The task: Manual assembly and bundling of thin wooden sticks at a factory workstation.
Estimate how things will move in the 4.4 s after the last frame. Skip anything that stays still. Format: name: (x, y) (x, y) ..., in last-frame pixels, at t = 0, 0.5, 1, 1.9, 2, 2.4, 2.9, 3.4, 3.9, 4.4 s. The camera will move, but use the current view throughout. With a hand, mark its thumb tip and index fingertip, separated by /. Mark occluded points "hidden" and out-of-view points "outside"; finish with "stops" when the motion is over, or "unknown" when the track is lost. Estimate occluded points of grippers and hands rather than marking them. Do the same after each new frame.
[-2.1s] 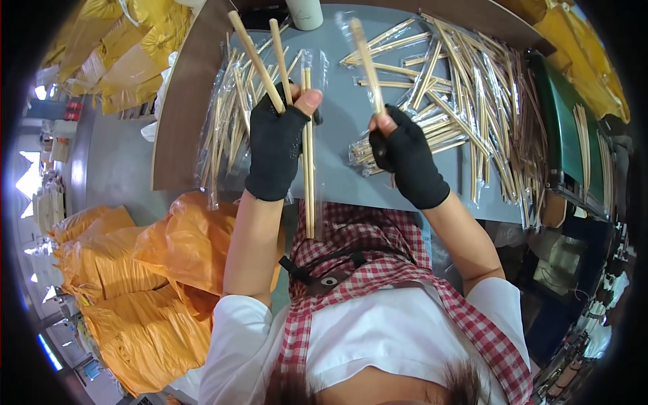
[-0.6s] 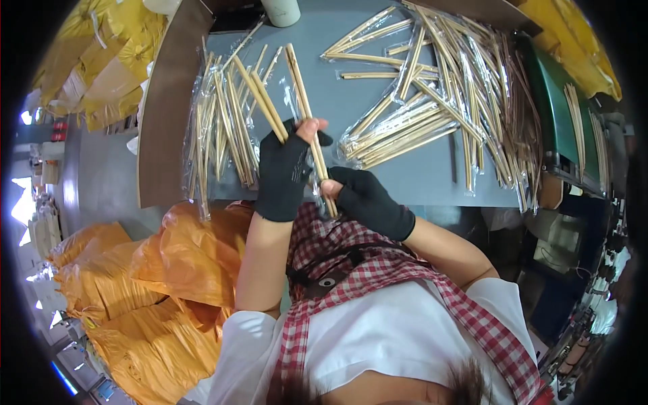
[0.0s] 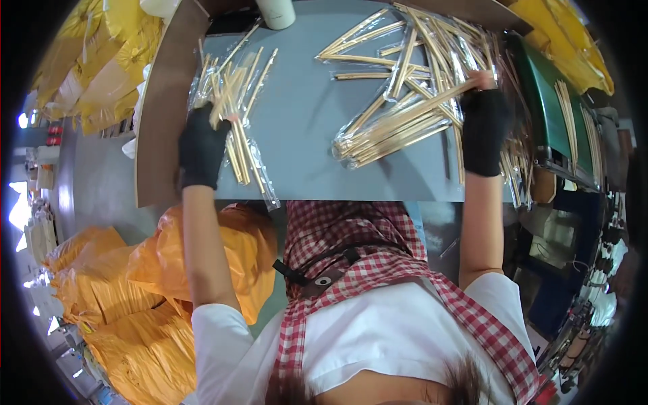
bundle of bare wooden chopsticks: (223, 101) (275, 159) (262, 123) (230, 136) (221, 132) (230, 117) (237, 99) (305, 122) (289, 126) (306, 127)
wrapped chopstick pair: hidden hidden hidden (266, 99) (253, 98) (265, 98) (265, 93) (325, 116) (314, 124) (329, 139)
left hand: (237, 111)/(225, 110) (288, 147)/(288, 172) (305, 122)/(295, 99) (211, 103)/(220, 108) (198, 103)/(209, 108) (229, 82)/(232, 91) (264, 77)/(280, 76) (335, 116)/(339, 122) (311, 112)/(323, 122) (330, 118)/(340, 125)
right hand: (482, 78)/(462, 78) (386, 97)/(381, 83) (367, 75)/(356, 52) (379, 87)/(379, 81) (382, 90)/(380, 80) (323, 124)/(322, 106) (317, 142)/(319, 148) outside (350, 10)/(346, 21) (302, 43)/(296, 49)

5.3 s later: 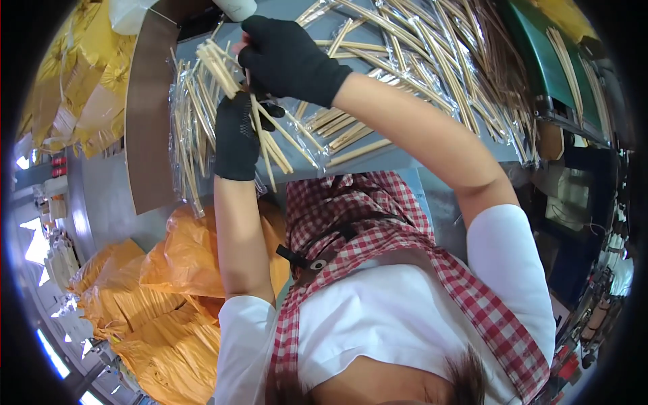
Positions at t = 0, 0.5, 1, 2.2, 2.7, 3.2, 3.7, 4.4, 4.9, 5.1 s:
bundle of bare wooden chopsticks: (243, 106) (201, 115) (188, 155) (191, 85) (202, 108) (289, 164) (266, 186) (199, 159) (222, 120) (249, 135)
wrapped chopstick pair: (283, 116) (235, 113) (206, 138) hidden hidden hidden hidden hidden hidden hidden
wrapped chopstick pair: hidden (381, 144) (359, 114) (353, 149) (335, 155) (301, 141) (276, 107) (396, 36) (340, 74) (286, 113)
left hand: (241, 84)/(262, 90) (191, 87)/(208, 87) (154, 132)/(169, 136) (201, 60)/(202, 75) (218, 92)/(227, 94) (304, 160)/(314, 165) (278, 168)/(287, 170) (202, 135)/(207, 139) (235, 103)/(238, 106) (266, 119)/(267, 123)
right hand: (237, 52)/(247, 40) (350, 156)/(351, 142) (349, 121)/(360, 134) (336, 71)/(334, 101) (347, 32)/(318, 74) (296, 68)/(286, 85) (274, 140)/(269, 154) (441, 6)/(436, 3) (385, 16)/(375, 23) (302, 32)/(298, 43)

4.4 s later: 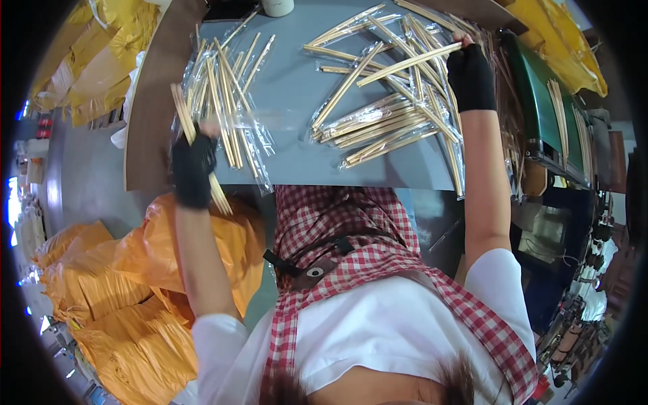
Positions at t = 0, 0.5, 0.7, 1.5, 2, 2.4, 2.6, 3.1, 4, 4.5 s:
bundle of bare wooden chopsticks: (199, 150) (233, 113) (264, 133) (226, 100) (267, 137) (220, 112) (266, 125) (230, 127) (586, 150) (586, 143)
wrapped chopstick pair: (409, 64) (354, 90) (300, 118) (335, 124) (287, 124) hidden hidden hidden hidden hidden
left hand: (208, 125)/(211, 131) (251, 98)/(252, 102) (285, 119)/(283, 123) (244, 105)/(238, 104) (272, 96)/(282, 100) (227, 85)/(234, 93) (293, 106)/(290, 108) (191, 114)/(195, 101) (267, 120)/(268, 115) (333, 101)/(324, 91)
right hand: (457, 44)/(452, 40) (408, 44)/(397, 49) (332, 43)/(325, 52) (281, 66)/(284, 73) (266, 36)/(265, 48) (295, 117)/(287, 92) (294, 169)/(295, 135) (388, 89)/(279, 110) (573, 135)/(576, 137) (576, 135)/(579, 127)

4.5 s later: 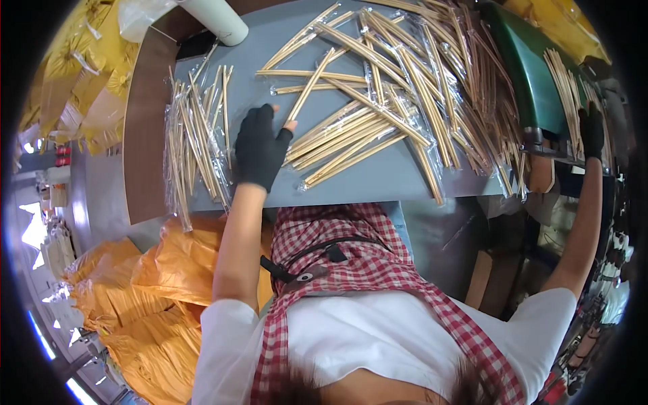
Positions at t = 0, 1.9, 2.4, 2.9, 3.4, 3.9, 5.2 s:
single bare wooden chopstick: hidden hidden (354, 145) (364, 159) (368, 146) (287, 135) (351, 219)
wrapped single chopstick: hidden (225, 132) (180, 181) (291, 167) (240, 182) (242, 186) hidden
wrapped chopstick pair: hidden (261, 168) (261, 168) (299, 148) (235, 176) (231, 195) hidden
left hand: (287, 122)/(277, 115) (230, 144)/(238, 138) (168, 176)/(188, 167) (297, 172)/(288, 165) (257, 171)/(261, 168) (257, 177)/(272, 187) (262, 145)/(242, 128)
right hand: (583, 108)/(585, 98) (195, 38)/(205, 33) (321, 139)/(312, 126) (332, 154)/(326, 142) (333, 143)/(325, 118) (247, 118)/(253, 119) (334, 157)/(326, 167)

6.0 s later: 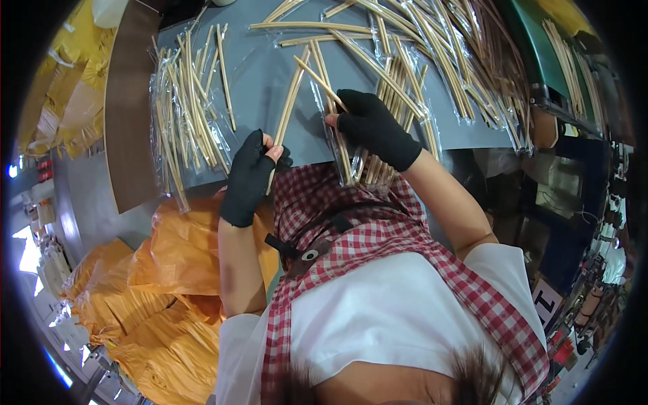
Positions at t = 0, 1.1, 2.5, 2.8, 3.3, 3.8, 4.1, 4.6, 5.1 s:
single bare wooden chopstick: (339, 101) (328, 117) (344, 130) (313, 139) (340, 128) (336, 119) (383, 108) (411, 100) (323, 147)
bunch of wrapped chopsticks: (286, 119) (280, 162) (237, 155) (272, 152) (263, 156) (254, 144) (211, 152) (233, 155) (288, 154)
left hand: (281, 148)/(277, 149) (287, 168)/(300, 170) (219, 134)/(236, 133) (274, 123)/(287, 131) (264, 129)/(262, 127) (263, 120)/(268, 122) (208, 126)/(220, 130) (231, 131)/(233, 150) (293, 139)/(295, 132)
right hand: (330, 117)/(331, 114) (317, 136)/(316, 136) (322, 133)/(320, 127) (303, 154)/(298, 147) (327, 157)/(340, 135) (325, 136)/(319, 131) (370, 114)/(369, 111) (400, 102)/(407, 84) (327, 157)/(330, 141)

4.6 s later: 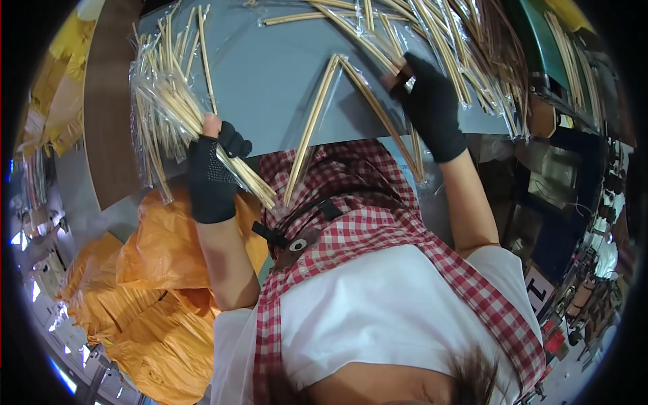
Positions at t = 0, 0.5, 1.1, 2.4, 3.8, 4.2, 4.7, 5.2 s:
single bare wooden chopstick: (405, 81) (309, 130) (360, 112) (338, 63) (583, 85) (577, 69) (577, 69) hidden
bunch of wrapped chopsticks: (213, 142) (272, 138) (223, 148) (295, 131) (163, 94) (155, 93) stops
left hand: (211, 116)/(214, 137) (278, 122)/(280, 114) (205, 116)/(218, 116) (333, 146)/(323, 129) (167, 99)/(137, 91) (155, 106)/(129, 96) (224, 67)/(205, 49) (226, 59)/(207, 49)
right hand: (393, 83)/(401, 64) (314, 141)/(317, 124) (340, 111)/(333, 113) (305, 82)/(315, 78) unknown

